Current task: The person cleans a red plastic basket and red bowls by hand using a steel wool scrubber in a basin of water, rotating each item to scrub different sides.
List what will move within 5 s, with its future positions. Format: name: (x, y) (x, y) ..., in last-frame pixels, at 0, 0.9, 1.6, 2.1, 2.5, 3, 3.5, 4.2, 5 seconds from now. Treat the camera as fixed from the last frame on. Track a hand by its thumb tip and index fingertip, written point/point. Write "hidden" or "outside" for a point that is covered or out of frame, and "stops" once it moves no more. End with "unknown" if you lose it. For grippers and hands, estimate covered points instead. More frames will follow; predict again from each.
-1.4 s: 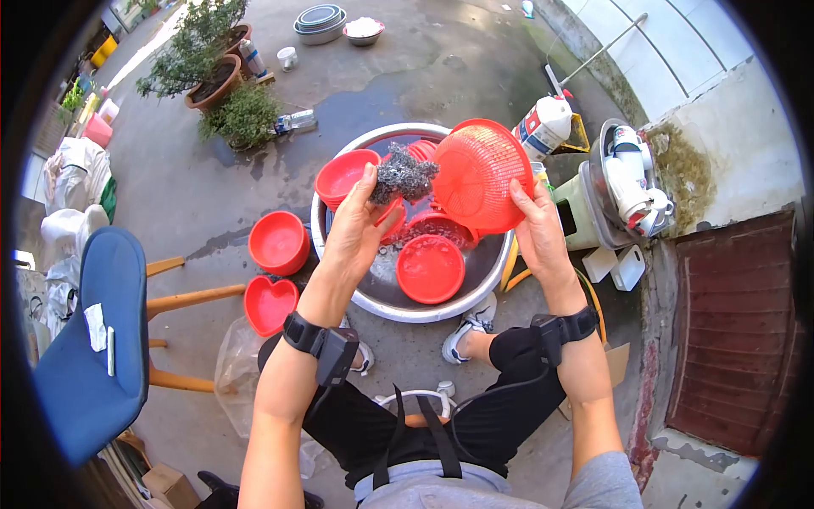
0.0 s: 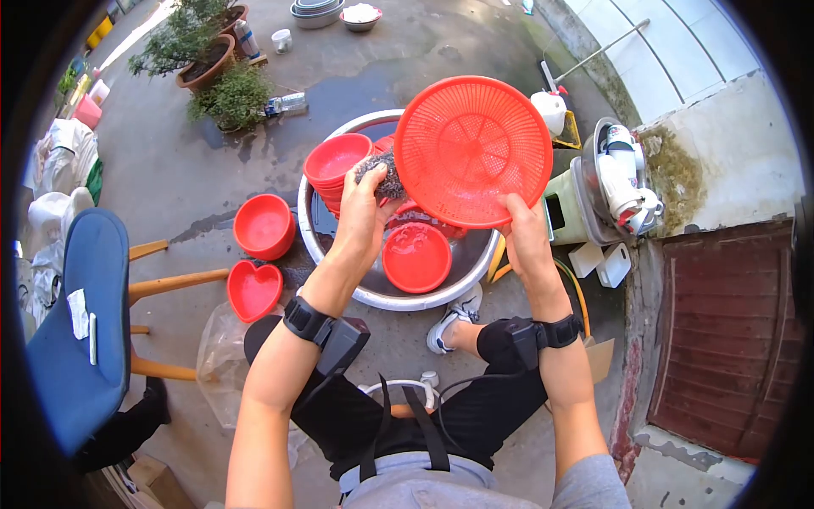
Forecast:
steel wool scrubber: (380, 176) (453, 185) (395, 184) (324, 197) (286, 178) (301, 168) (345, 170) (353, 172) (352, 170)
red plastic basket: (473, 150) (432, 185) (433, 189) (316, 216) hidden hidden hidden hidden hidden
red plastic bowl: (416, 257) (416, 257) (416, 257) (416, 257) (416, 257) (416, 257) (420, 250) (430, 242) (403, 254)
stack of red bowls: hidden hidden hidden hidden hidden hidden (383, 262) (391, 236) (391, 236)
left hand: (380, 160)/(390, 155) (437, 213)/(465, 183) (396, 206)/(388, 179) (330, 219)/(313, 190) (295, 200)/(275, 175) (306, 188)/(289, 164) (348, 188)/(334, 163) (355, 191)/(341, 167) (354, 191)/(341, 164)
right hand: (502, 194)/(497, 173) (482, 185)/(472, 174) (460, 201)/(473, 173) (347, 223)/(348, 209) (293, 247)/(292, 236) (410, 294)/(416, 281) (418, 272)/(423, 270) (417, 260)/(427, 259) (392, 286)/(385, 278)

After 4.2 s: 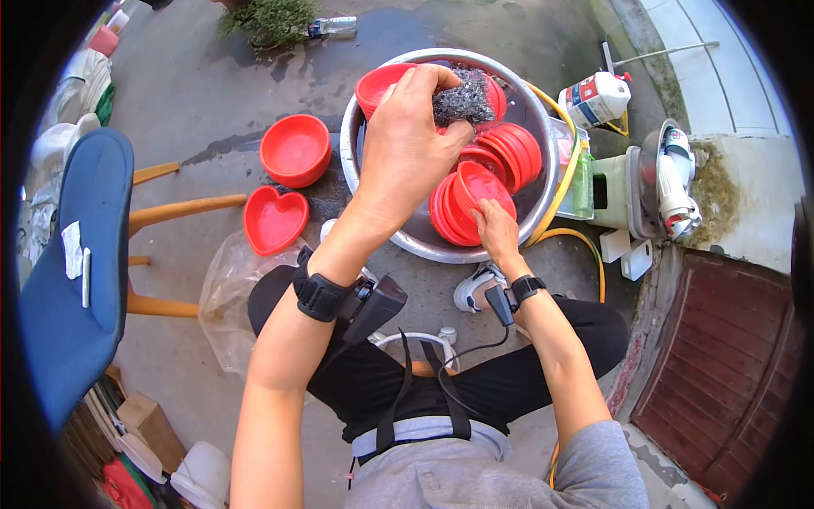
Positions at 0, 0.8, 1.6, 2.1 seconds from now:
red plastic bowl: (485, 195) (448, 202) (454, 206) (450, 185)
right hand: (471, 211)/(482, 212) (434, 233)/(426, 224) (439, 234)/(431, 232) (480, 169)/(469, 170)

